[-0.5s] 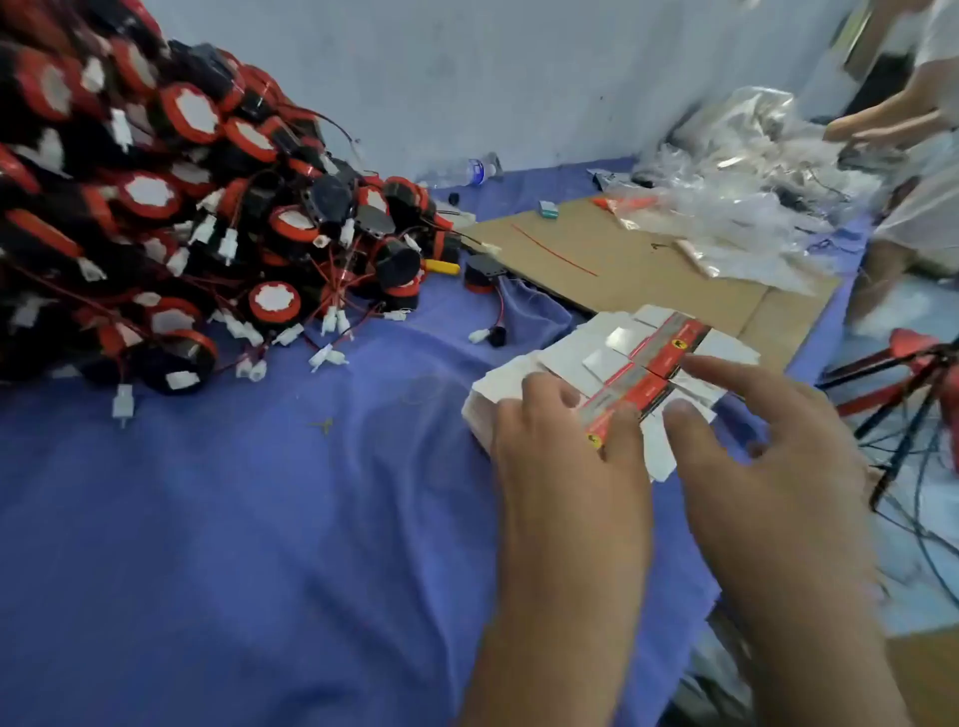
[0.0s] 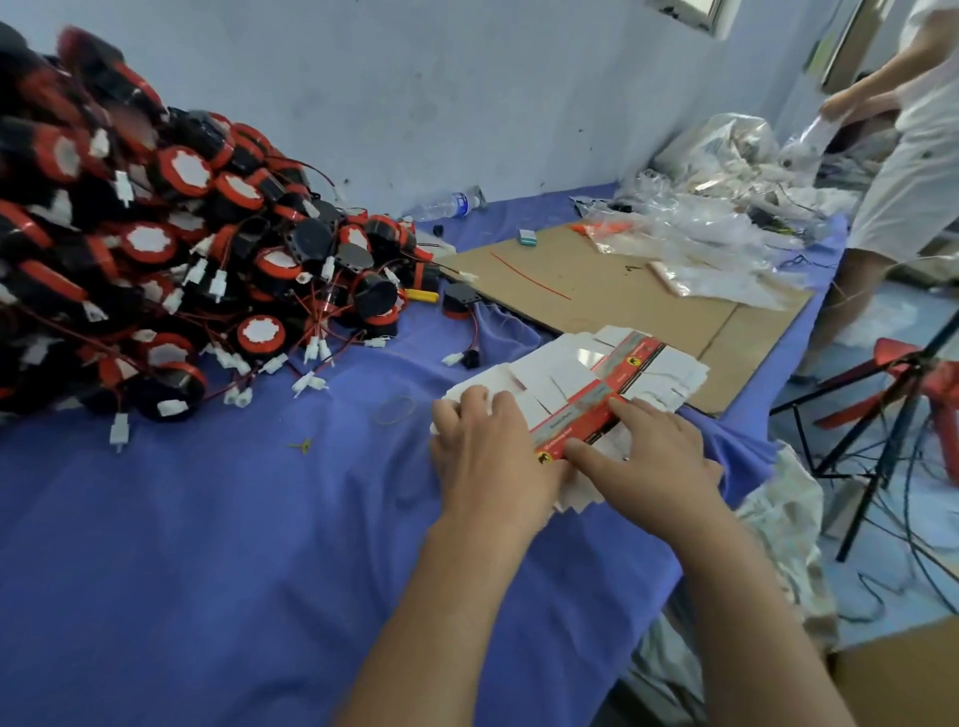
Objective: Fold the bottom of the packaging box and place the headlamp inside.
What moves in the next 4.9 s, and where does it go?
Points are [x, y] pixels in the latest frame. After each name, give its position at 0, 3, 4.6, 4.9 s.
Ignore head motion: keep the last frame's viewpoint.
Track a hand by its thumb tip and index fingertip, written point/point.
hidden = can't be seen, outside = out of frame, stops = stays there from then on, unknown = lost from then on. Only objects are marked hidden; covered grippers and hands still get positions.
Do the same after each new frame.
red and white packaging box: [569, 417] outside hidden outside
left hand: [571, 448]/[511, 406] outside unknown
right hand: [565, 431]/[594, 400] outside unknown

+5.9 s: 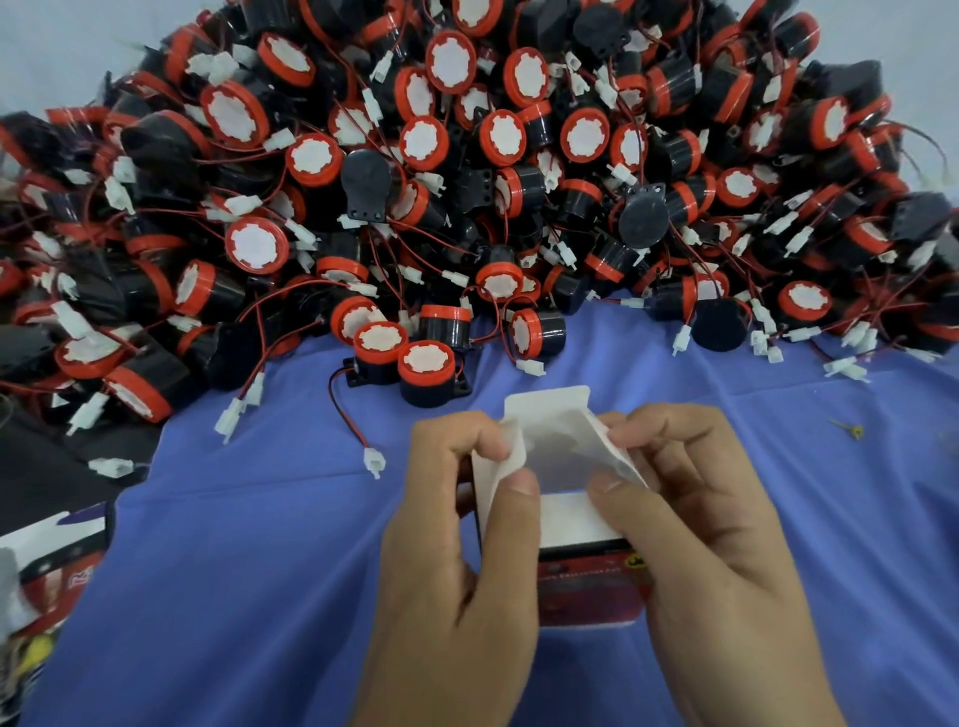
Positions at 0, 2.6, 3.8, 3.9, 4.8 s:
red and white packaging box: [566, 517] [560, 562] [480, 568] stops
round red and black headlamp with wire: [445, 325] [445, 325] [445, 325] [445, 325] [483, 318]
left hand: [533, 485]/[524, 455] [649, 661]/[593, 368] [377, 393]/[364, 350] [422, 391]/[412, 353] [562, 427]/[401, 132]
right hand: [576, 487]/[597, 459] [566, 466]/[538, 469] [563, 385]/[541, 355] [485, 365]/[467, 344] [535, 320]/[509, 275]

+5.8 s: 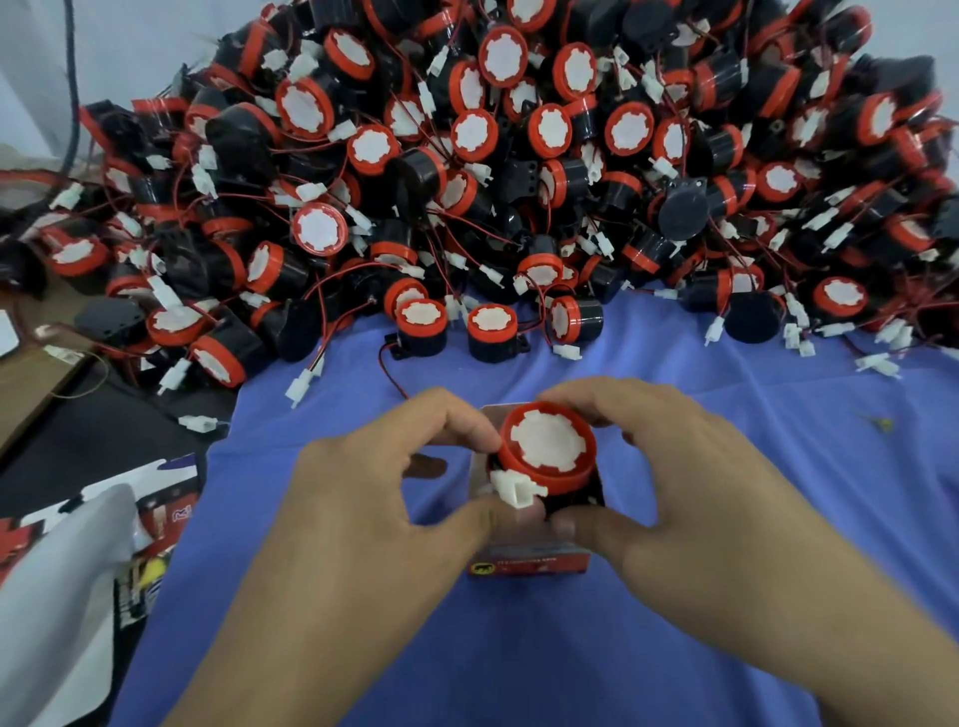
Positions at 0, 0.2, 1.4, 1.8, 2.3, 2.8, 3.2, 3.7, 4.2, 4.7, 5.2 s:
red and white packaging box: [530, 540] [530, 540] [544, 492] [542, 498] [540, 505] [540, 505] [538, 514] [536, 526] [547, 597] [557, 484] [553, 490]
round red and black headlamp with wire: [548, 453] [552, 457] [542, 502] [539, 503] [536, 512] [529, 511] [531, 520] [531, 520] hidden hidden hidden
left hand: [552, 515]/[511, 433] [544, 520]/[525, 461] [556, 521]/[528, 496] [531, 515]/[527, 510] [505, 515]/[520, 486] [528, 546]/[533, 477] [487, 493]/[528, 447] [512, 512]/[516, 463] [516, 677]/[521, 560] [536, 487]/[542, 452] [528, 489]/[529, 462]
right hand: [535, 520]/[527, 419] [551, 521]/[542, 425] [525, 528]/[552, 502] [537, 501]/[556, 508] [535, 515]/[542, 495] [530, 519]/[518, 498] [586, 470]/[609, 449] [549, 496]/[548, 472] [598, 709]/[553, 562] [577, 486]/[566, 445] [580, 488]/[563, 433]

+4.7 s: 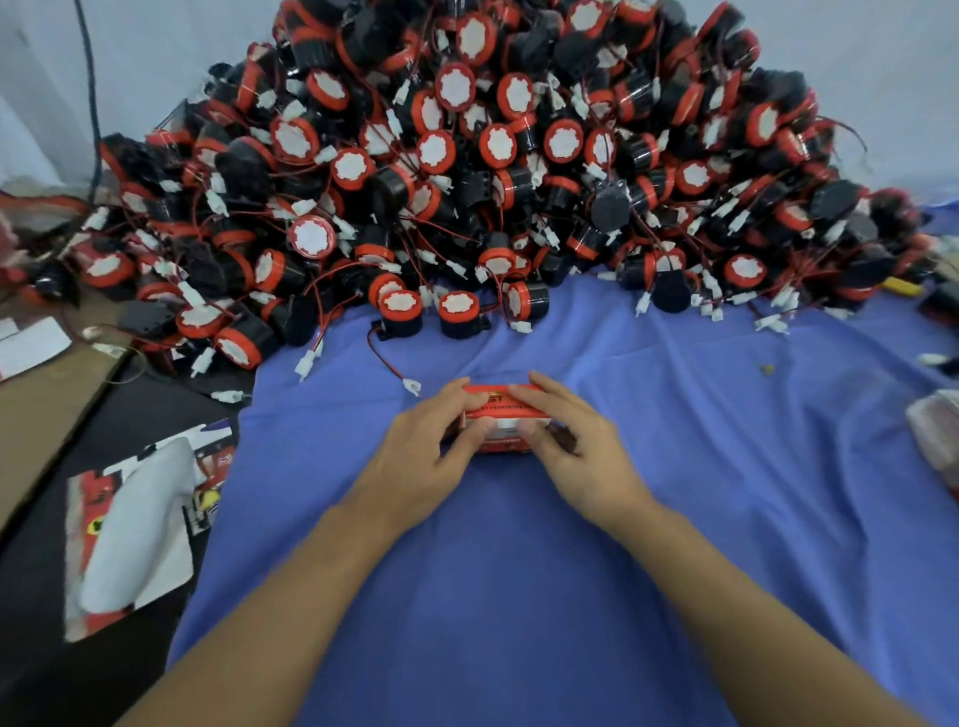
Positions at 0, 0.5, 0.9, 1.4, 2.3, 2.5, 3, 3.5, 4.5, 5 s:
red and white packaging box: [503, 418] [501, 423] [505, 421] [500, 419] [499, 414] [499, 411] [506, 411] [511, 411] [520, 406] [701, 340]
left hand: [488, 420]/[494, 398] [483, 423]/[485, 406] [477, 426]/[476, 416] [468, 424]/[477, 414] [443, 456]/[479, 430] [439, 465]/[479, 437] [455, 418]/[491, 413] [468, 413]/[494, 409] [491, 403]/[483, 393] [667, 339]/[664, 316]
right hand: [522, 422]/[507, 388] [519, 419]/[507, 382] [535, 424]/[526, 408] [533, 421]/[536, 420] [527, 433]/[524, 416] [531, 431]/[513, 401] [528, 431]/[512, 400] [527, 431]/[514, 399] [523, 418]/[541, 379] [730, 355]/[739, 327]

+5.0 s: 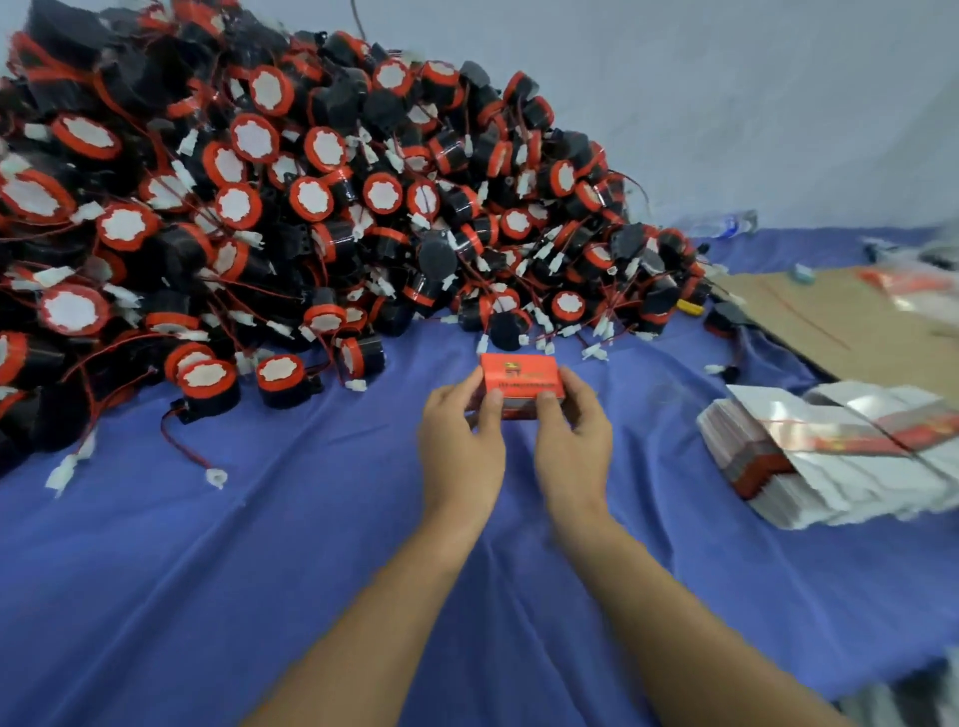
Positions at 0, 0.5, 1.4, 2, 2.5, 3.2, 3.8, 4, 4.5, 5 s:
red and white packaging box: [520, 384] [678, 323] [678, 341] stops
red and white packaging box: [832, 442] [832, 442] [782, 429] [851, 431] [762, 334] [335, 420] [363, 438] stops
left hand: [488, 388]/[485, 364] [651, 334]/[645, 305] [793, 388]/[762, 364] [856, 465]/[850, 411] [741, 318]/[703, 297] [345, 402]/[284, 347] [334, 421]/[301, 367] [325, 430]/[301, 374] [324, 436]/[326, 387] [325, 410]/[303, 360]
right hand: [547, 395]/[554, 366] [667, 337]/[712, 331] [810, 393]/[804, 351] [866, 453]/[894, 436] [805, 349]/[846, 313] [359, 436]/[378, 360] [384, 402]/[374, 377] [373, 410]/[381, 373] [374, 428]/[382, 378] [382, 404]/[373, 374]

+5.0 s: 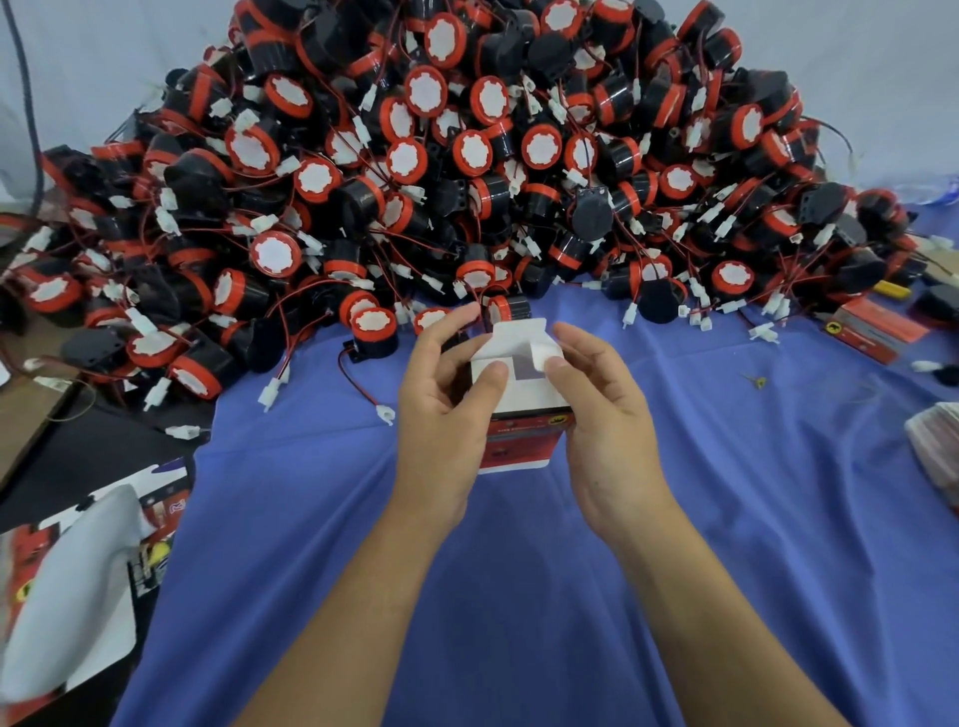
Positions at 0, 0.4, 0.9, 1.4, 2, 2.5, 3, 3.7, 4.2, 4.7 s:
red and white packaging box: [520, 397] [521, 405] [522, 411] [530, 410] [541, 420] [546, 435] [514, 410] [547, 450] stops
round red and black headlamp with wire: [509, 309] [509, 309] [509, 309] [509, 309] [509, 309] [509, 309] [509, 309] [509, 309] [523, 309] [607, 247]
left hand: [499, 363]/[486, 310] [503, 374]/[524, 346] [515, 380]/[524, 354] [510, 406]/[538, 350] [549, 371]/[536, 362] [567, 416]/[565, 351] [548, 501]/[499, 327] [485, 333]/[494, 318] [505, 327]/[511, 296] [522, 231]/[512, 201]
right hand: [551, 363]/[546, 331] [546, 375]/[538, 348] [545, 379]/[537, 358] [549, 407]/[536, 358] [573, 368]/[559, 352] [573, 366]/[552, 365] [556, 449]/[559, 377] [617, 373]/[605, 327] [504, 329]/[529, 294] [615, 259]/[604, 230]

